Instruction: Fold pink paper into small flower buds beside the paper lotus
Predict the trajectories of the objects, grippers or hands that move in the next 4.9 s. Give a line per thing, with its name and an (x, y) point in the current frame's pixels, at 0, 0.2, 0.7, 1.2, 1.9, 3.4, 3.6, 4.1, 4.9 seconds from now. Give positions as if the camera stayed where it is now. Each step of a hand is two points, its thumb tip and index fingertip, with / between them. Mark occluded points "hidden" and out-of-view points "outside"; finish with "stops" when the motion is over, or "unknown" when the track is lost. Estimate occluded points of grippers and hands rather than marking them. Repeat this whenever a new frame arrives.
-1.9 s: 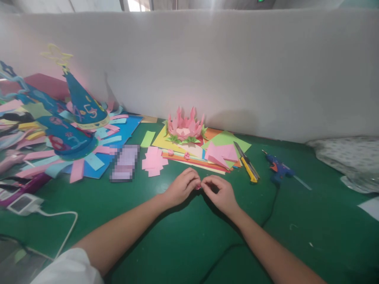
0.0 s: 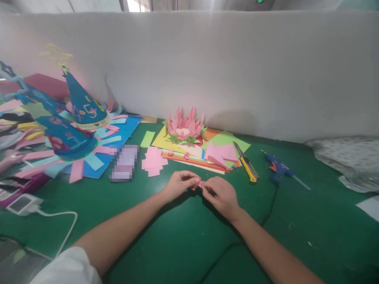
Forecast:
left hand: (201, 180)/(201, 180) (201, 180)/(198, 183) (203, 182)/(201, 178) (201, 178)/(198, 175) (200, 177)/(197, 185) (203, 181)/(207, 179) (204, 180)/(207, 179) (202, 181)/(206, 179) (204, 184)/(205, 188)
right hand: (204, 187)/(201, 189) (202, 188)/(200, 192) (207, 182)/(206, 183) (206, 183)/(205, 185) (201, 188)/(200, 192) (204, 183)/(204, 186) (203, 185)/(201, 186) stops

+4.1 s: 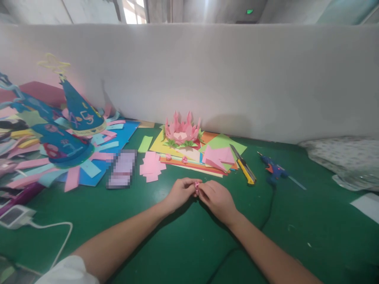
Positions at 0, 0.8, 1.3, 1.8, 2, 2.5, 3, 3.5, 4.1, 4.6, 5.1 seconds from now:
small pink paper flower bud: (197, 187) (198, 186) (193, 192) (182, 165) (176, 162) (178, 159) stops
pink square paper sheet: (213, 159) (213, 159) (213, 159) (213, 159) (213, 159) (212, 158) (190, 174) (193, 180) (191, 179) (196, 182) (197, 185)
left hand: (200, 186)/(204, 183) (203, 188)/(203, 192) (193, 193)/(195, 197) (186, 168)/(187, 164) (184, 165)/(178, 155) (187, 171)/(185, 166) (183, 165)/(195, 168) (189, 175)/(188, 166) (187, 171)/(181, 163) (192, 183)/(192, 169) (202, 189)/(205, 184)
right hand: (199, 189)/(198, 191) (202, 187)/(200, 189) (197, 196)/(195, 194) (208, 177)/(207, 171) (214, 173)/(213, 167) (214, 173)/(215, 162) (199, 190)/(194, 181) (208, 179)/(196, 179) (205, 193)/(192, 188) (205, 186)/(196, 185) (198, 189)/(201, 193)

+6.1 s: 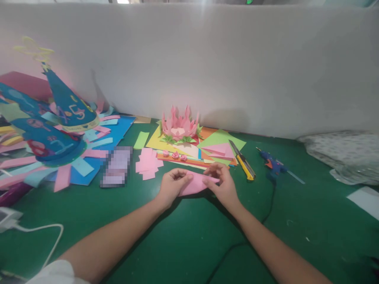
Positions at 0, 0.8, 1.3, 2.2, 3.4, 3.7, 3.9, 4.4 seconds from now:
pink square paper sheet: (196, 184) (201, 182) (201, 183) (199, 181) (194, 178) (190, 175) (188, 174) (197, 183)
left hand: (193, 176)/(189, 176) (195, 177)/(190, 179) (195, 177)/(190, 179) (194, 177)/(186, 177) (193, 183)/(196, 174) (188, 178)/(189, 169) (185, 175)/(185, 167) (195, 183)/(196, 180)
right hand: (204, 179)/(211, 167) (200, 181)/(197, 179) (200, 180)/(197, 178) (201, 179)/(200, 182) (198, 180)/(203, 187) (197, 182)/(201, 190) (196, 184)/(200, 192) (199, 182)/(204, 190)

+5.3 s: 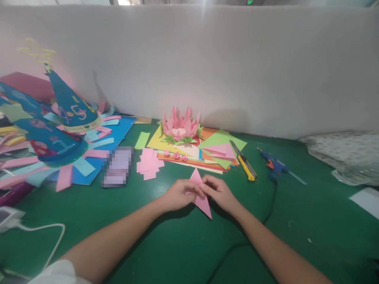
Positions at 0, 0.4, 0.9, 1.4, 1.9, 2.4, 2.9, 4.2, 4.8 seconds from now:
pink square paper sheet: (200, 193) (201, 196) (202, 205) (200, 209) (198, 215) (192, 179) (192, 181) (196, 177) (197, 178)
left hand: (193, 197)/(206, 200) (193, 199)/(209, 199) (192, 206)/(210, 205) (203, 201)/(211, 204) (205, 207)/(213, 210) (191, 175)/(182, 156) (186, 169)/(186, 160) (182, 182)/(195, 174) (193, 177)/(194, 176)
right hand: (200, 184)/(205, 191) (201, 184)/(205, 188) (201, 182)/(202, 186) (200, 185)/(208, 189) (208, 173)/(210, 180) (194, 196)/(197, 179) (194, 192)/(195, 175) (205, 177)/(204, 170) (202, 181)/(201, 176)

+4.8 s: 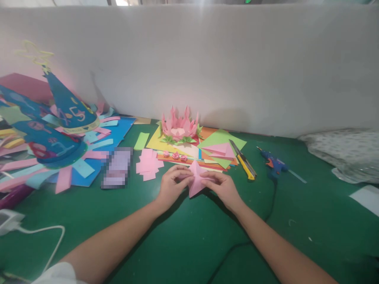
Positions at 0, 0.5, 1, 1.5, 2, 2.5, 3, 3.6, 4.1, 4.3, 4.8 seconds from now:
pink square paper sheet: (197, 178) (196, 181) (197, 186) (196, 188) (198, 191) (197, 192) (201, 194) (198, 187) (198, 188) (198, 189) (196, 192)
left hand: (193, 177)/(194, 176) (195, 180)/(197, 180) (197, 183)/(198, 182) (197, 184)/(199, 184) (196, 185)/(198, 187) (197, 186)/(200, 186) (199, 184)/(198, 185) (197, 184)/(197, 180) (199, 183)/(197, 182) stops
right hand: (202, 181)/(200, 176) (201, 181)/(200, 180) (201, 182)/(200, 183) (201, 184)/(201, 185) (202, 185)/(202, 188) (201, 186)/(202, 189) (198, 189)/(199, 184) (201, 182)/(201, 184) stops

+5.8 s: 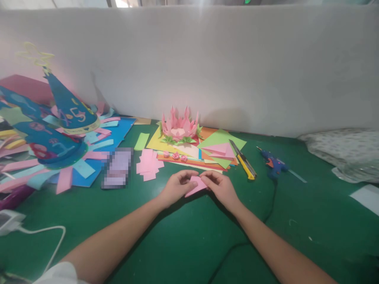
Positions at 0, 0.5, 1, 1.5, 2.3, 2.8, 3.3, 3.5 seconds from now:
pink square paper sheet: (197, 185) (198, 188) (197, 181) (200, 183) (197, 177) (196, 181) stops
left hand: (198, 183)/(199, 176) (198, 185)/(200, 183) (197, 180)/(194, 177) (199, 182)/(197, 183) (193, 176)/(188, 168) (198, 181)/(196, 180) (199, 183)/(197, 179) (196, 180)/(196, 179)
right hand: (202, 177)/(200, 178) (200, 180)/(200, 178) (197, 187)/(199, 185) (200, 180)/(197, 189) (198, 183)/(196, 183) (201, 180)/(198, 181) (203, 179)/(203, 180) (203, 180)/(203, 183)

